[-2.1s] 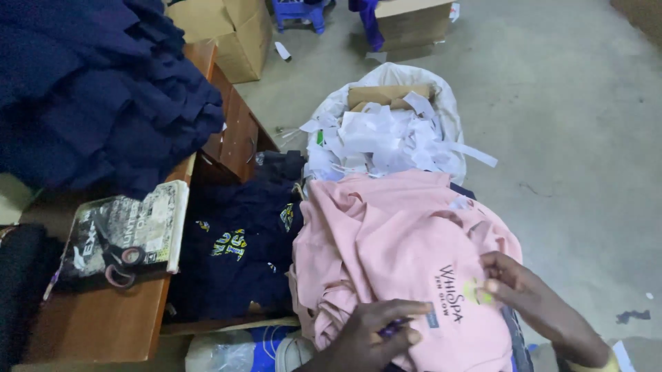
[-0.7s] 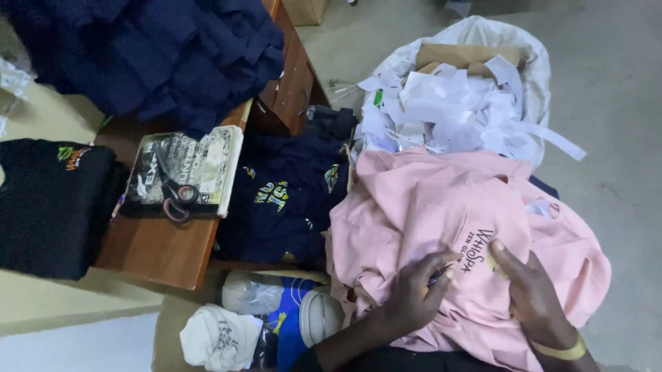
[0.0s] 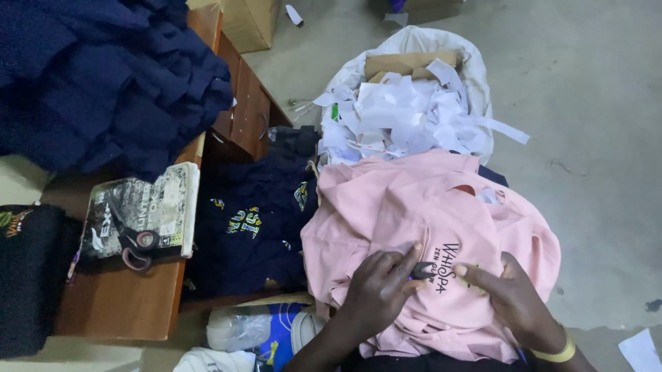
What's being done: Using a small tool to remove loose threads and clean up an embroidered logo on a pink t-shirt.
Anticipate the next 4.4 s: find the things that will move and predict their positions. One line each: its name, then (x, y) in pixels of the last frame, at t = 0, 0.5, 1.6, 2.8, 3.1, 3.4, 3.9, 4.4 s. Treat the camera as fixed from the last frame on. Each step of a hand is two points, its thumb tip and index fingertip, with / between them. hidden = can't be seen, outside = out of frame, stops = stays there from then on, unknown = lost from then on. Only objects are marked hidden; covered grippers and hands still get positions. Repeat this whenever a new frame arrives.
small purple thread snips: (419, 272) (424, 275) (425, 276) (426, 277) (427, 278) (425, 277) (428, 277) (430, 281)
left hand: (423, 282)/(418, 248) (427, 286)/(423, 256) (428, 283)/(426, 260) (427, 286)/(429, 260) stops
right hand: (453, 267)/(447, 260) (463, 280)/(456, 272) (460, 283)/(450, 272) (460, 286)/(461, 293) (459, 286)/(472, 304) (458, 288)/(451, 284) (459, 289)/(453, 288) (458, 281)/(456, 256)

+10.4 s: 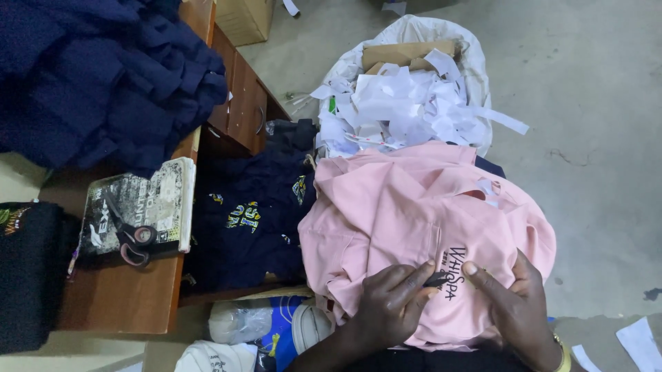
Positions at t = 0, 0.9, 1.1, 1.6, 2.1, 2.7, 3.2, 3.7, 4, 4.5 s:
small purple thread snips: (432, 281) (429, 275) (431, 281) (433, 289) (436, 288) (438, 287) (431, 296) stops
left hand: (434, 287)/(431, 264) (429, 284)/(427, 257) (433, 288)/(429, 264) (437, 299)/(432, 269) (435, 294)/(435, 273) (437, 291)/(437, 275) (437, 303)/(436, 275) (429, 297)/(427, 270) (430, 298)/(428, 271) (435, 299)/(432, 270)

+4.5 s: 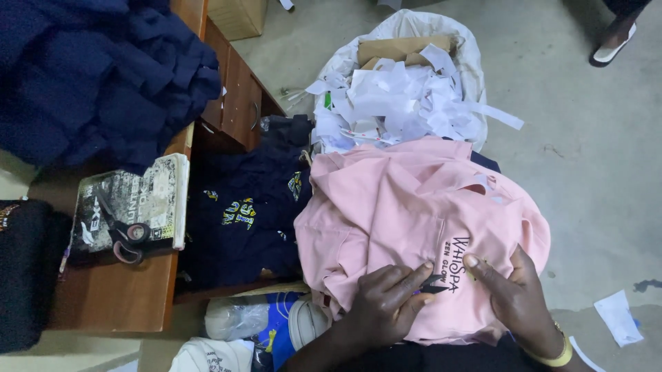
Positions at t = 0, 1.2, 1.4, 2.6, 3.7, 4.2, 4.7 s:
right hand: (468, 256)/(465, 234) (468, 258)/(461, 239) (468, 259)/(462, 242) (472, 260)/(477, 231) (469, 264)/(466, 243) (461, 266)/(455, 253) (466, 266)/(463, 247)

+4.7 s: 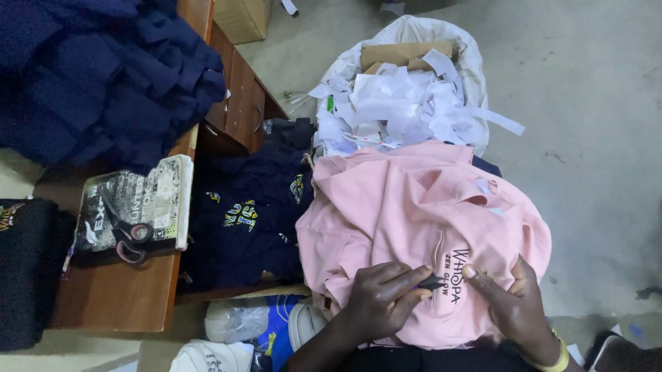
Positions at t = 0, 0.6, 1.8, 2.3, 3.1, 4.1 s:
small purple thread snips: (427, 283) (421, 288) (417, 259) (426, 266) stops
left hand: (429, 290)/(428, 269) (427, 293)/(426, 266) (429, 266)/(424, 244) (433, 269)/(424, 256) (434, 272)/(425, 256) (435, 275)/(427, 260)
right hand: (466, 268)/(463, 250) (493, 252)/(478, 253) (449, 214)/(426, 216) (453, 238)/(439, 249) (457, 244)/(457, 268) (458, 245)/(455, 268)

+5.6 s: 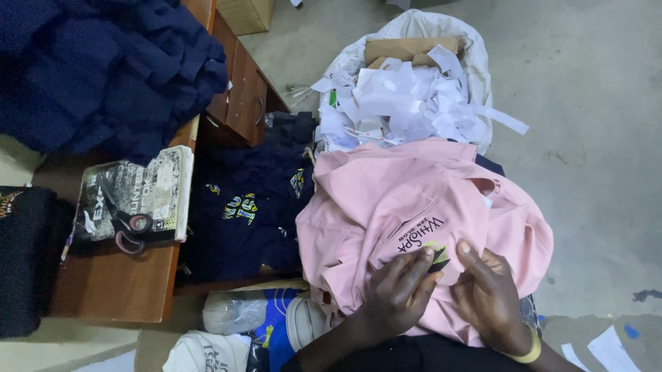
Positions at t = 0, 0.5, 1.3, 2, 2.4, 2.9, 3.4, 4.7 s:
small purple thread snips: (434, 263) (433, 258) (432, 258) (398, 253) (422, 270) (427, 266) (426, 259) (428, 260)
left hand: (438, 271)/(430, 252) (434, 267)/(428, 252) (434, 266)/(427, 253) (412, 259)/(406, 238) (430, 274)/(418, 258) (431, 277)/(426, 254) (426, 270)/(425, 248) (426, 269)/(425, 254)
right hand: (460, 243)/(466, 274) (458, 242)/(443, 247) (459, 247)/(463, 275) (437, 250)/(425, 242) (451, 238)/(441, 245) (451, 248)/(444, 252) (454, 242)/(441, 243) (447, 249)/(440, 261)

